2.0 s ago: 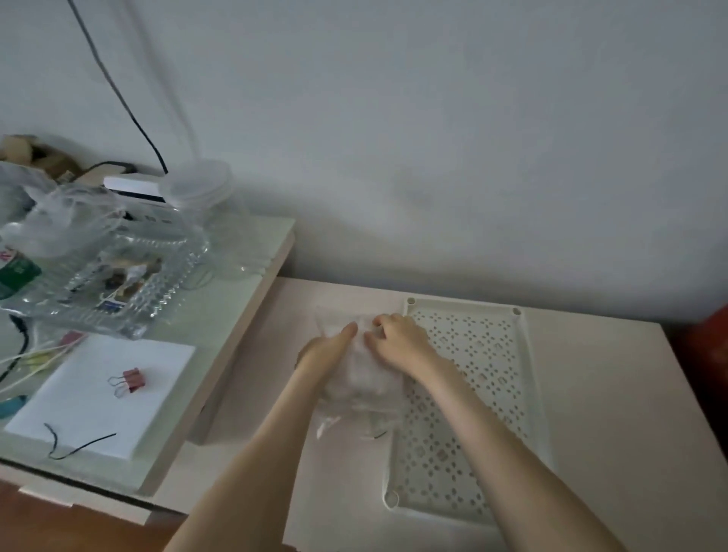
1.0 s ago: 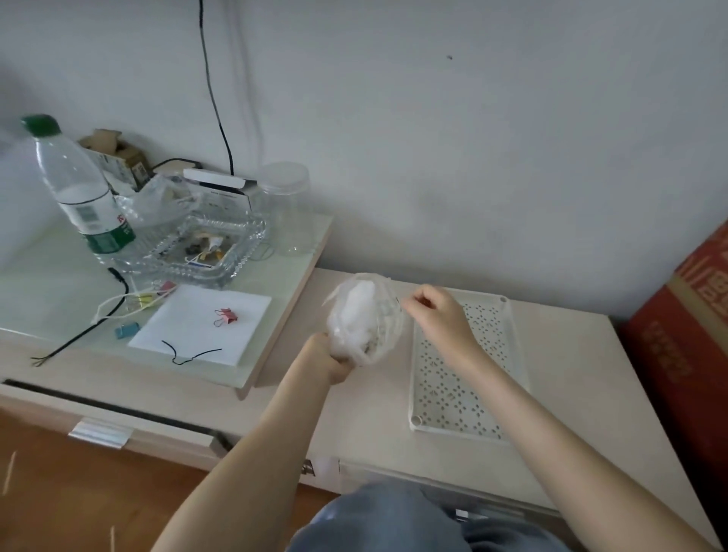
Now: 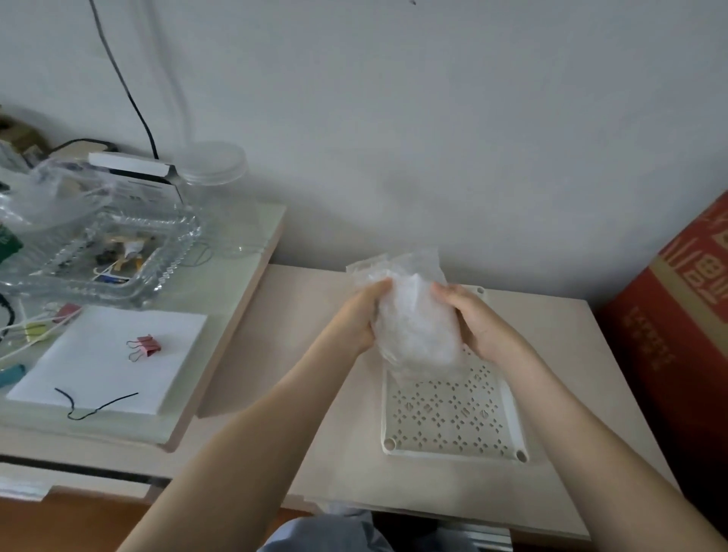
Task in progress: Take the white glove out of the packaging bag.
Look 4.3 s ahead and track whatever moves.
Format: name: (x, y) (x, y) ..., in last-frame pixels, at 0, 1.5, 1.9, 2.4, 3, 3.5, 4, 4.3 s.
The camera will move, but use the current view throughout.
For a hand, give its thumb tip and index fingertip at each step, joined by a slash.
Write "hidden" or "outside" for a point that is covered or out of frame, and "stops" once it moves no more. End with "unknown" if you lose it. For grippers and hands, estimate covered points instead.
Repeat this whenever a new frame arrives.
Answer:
clear plastic packaging bag: (412, 313) (443, 276) (381, 292) (324, 384) stops
stack of white plastic gloves: (415, 322) (436, 359) (434, 368) (431, 324) (327, 324) (325, 335) (327, 349) (325, 347)
left hand: (393, 282)/(407, 289) (406, 312)/(410, 315) (357, 318)/(365, 320) (330, 329)/(341, 292) (322, 329)/(332, 339) (324, 326)/(322, 328) (333, 304)/(351, 329) (323, 337)/(332, 337)
right hand: (427, 280)/(418, 290) (441, 306)/(442, 302) (435, 364)/(439, 332) (437, 325)/(434, 308) (347, 319)/(336, 322) (357, 305)/(340, 317) (340, 320)/(324, 321) (347, 328)/(324, 323)

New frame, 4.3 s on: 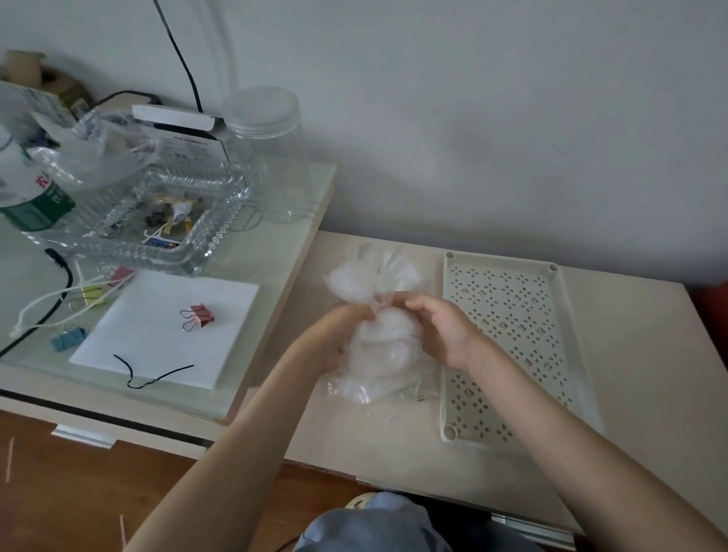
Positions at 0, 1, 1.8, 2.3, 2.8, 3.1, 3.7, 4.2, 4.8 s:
stack of white plastic gloves: (379, 324) (392, 326) (393, 322) (390, 325) (377, 324) (372, 329) (377, 332) (374, 335) (354, 330)
left hand: (376, 313)/(385, 313) (351, 312)/(356, 300) (408, 345)/(380, 314) (382, 331)/(368, 303) (409, 331)/(400, 319) (409, 349)/(398, 309) (387, 350)/(376, 309) (365, 311)/(364, 289) (383, 309)/(384, 313)
right hand: (403, 305)/(378, 298) (443, 321)/(439, 302) (434, 324)/(445, 283) (420, 331)/(430, 296) (448, 323)/(453, 282) (412, 337)/(410, 333) (414, 336)/(414, 303) (397, 310)/(408, 275) (396, 287)/(406, 276)

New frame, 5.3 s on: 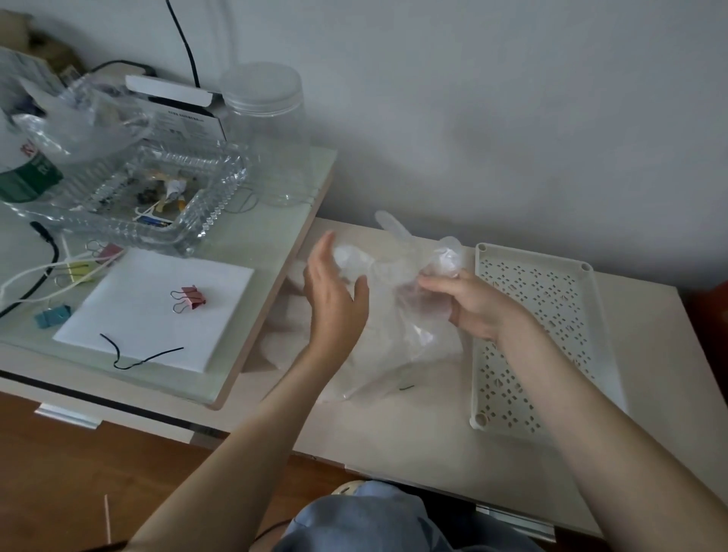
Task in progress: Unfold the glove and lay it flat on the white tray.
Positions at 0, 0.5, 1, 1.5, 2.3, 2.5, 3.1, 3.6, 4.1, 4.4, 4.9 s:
translucent plastic glove: (415, 296) (453, 299) (432, 306) (510, 330) (556, 339) (556, 334) (551, 339) (540, 345) stops
left hand: (362, 274)/(334, 234) (409, 283)/(413, 291) (402, 310)/(405, 293) (500, 357)/(496, 318) (512, 360)/(507, 316) (515, 361)/(514, 319) (509, 350)/(500, 304) (508, 354)/(498, 306) (511, 332)/(493, 293) (411, 318)/(395, 294) (366, 317)/(362, 313)
right hand: (413, 283)/(404, 287) (457, 277)/(427, 272) (439, 293)/(425, 280) (525, 314)/(515, 303) (556, 337)/(584, 323) (542, 323)/(583, 281) (511, 328)/(518, 300) (533, 326)/(548, 304) (529, 318)/(539, 294) (470, 313)/(470, 284) (414, 323)/(413, 305)

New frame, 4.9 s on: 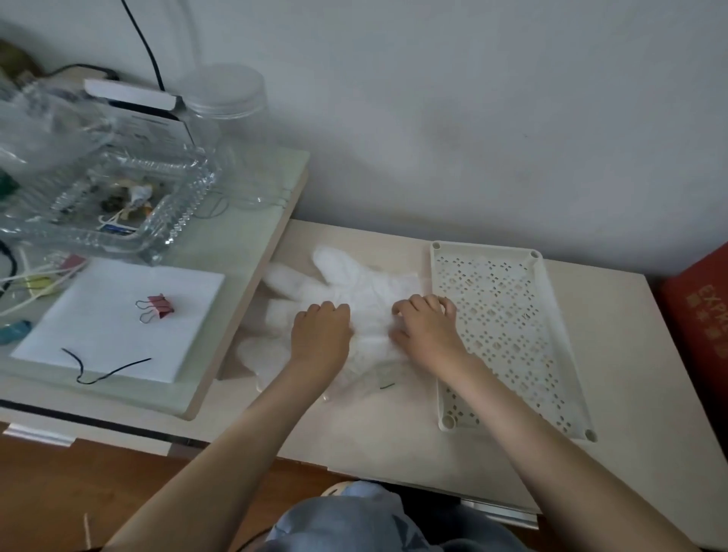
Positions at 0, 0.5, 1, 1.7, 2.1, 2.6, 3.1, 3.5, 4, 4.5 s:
translucent plastic glove: hidden (429, 293) (474, 309) (431, 308) (409, 308) (444, 323) (483, 338) (483, 356) (494, 360) (530, 356)
left hand: (345, 318)/(341, 314) (393, 281)/(398, 282) (444, 294)/(447, 258) (342, 263)/(380, 302) (370, 283)/(378, 303) (392, 270)/(388, 293) (415, 280)/(432, 290) (435, 333)/(442, 319) (453, 337)/(489, 314) (416, 280)/(409, 293)
right hand: (393, 322)/(392, 304) (474, 244)/(434, 265) (482, 303)/(467, 291) (454, 287)/(452, 280) (427, 293)/(417, 302) (464, 298)/(447, 297) (510, 302)/(494, 309) (569, 283)/(498, 309) (535, 318)/(499, 299) (549, 337)/(532, 312)

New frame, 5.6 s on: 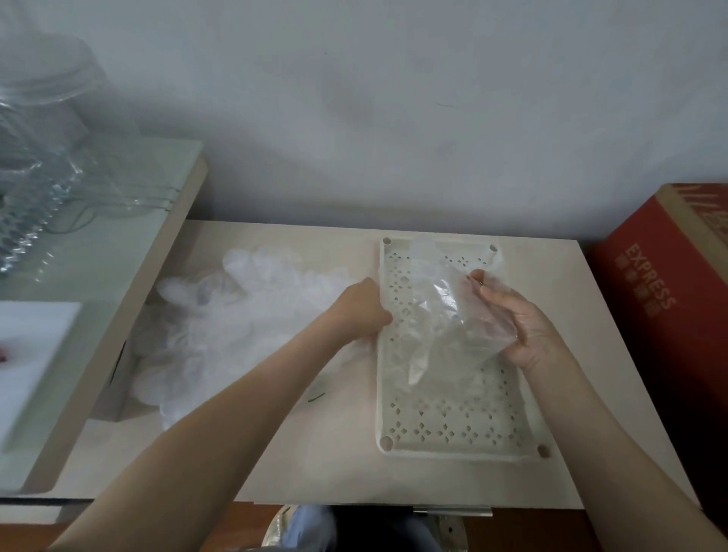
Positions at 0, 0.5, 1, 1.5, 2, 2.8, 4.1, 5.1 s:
translucent plastic glove: (449, 324) (460, 343) (462, 338) (455, 345) (440, 335) (465, 336) (449, 350) (453, 343)
white perforated tray: (452, 344) (460, 371) (467, 361) stops
left hand: (384, 312)/(378, 303) (395, 303)/(391, 308) (383, 294)/(384, 304) (404, 236)/(431, 302) (394, 298)/(390, 307) (418, 285)/(421, 285) (462, 367)/(444, 307) (401, 290)/(384, 287)
right hand: (474, 286)/(473, 275) (491, 287)/(481, 279) (493, 291)/(489, 269) (482, 298)/(476, 268) (468, 292)/(470, 268) (498, 312)/(494, 287) (460, 332)/(482, 298) (517, 318)/(529, 304)

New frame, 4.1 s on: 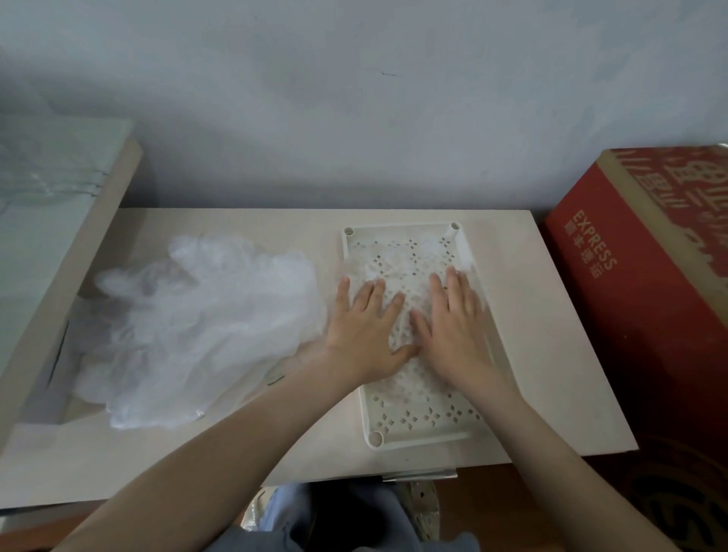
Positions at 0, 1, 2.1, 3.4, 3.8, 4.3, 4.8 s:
left hand: (420, 339)/(401, 282) (357, 268)/(341, 266) (383, 282)/(374, 252) (414, 313)/(404, 267) (416, 313)/(408, 273) (275, 325)/(242, 294) (240, 320)/(232, 315)
right hand: (417, 306)/(438, 271) (473, 288)/(484, 274) (398, 253)/(405, 233) (418, 277)/(437, 250) (421, 277)/(447, 252) (385, 273)/(388, 248) (307, 308)/(304, 287)

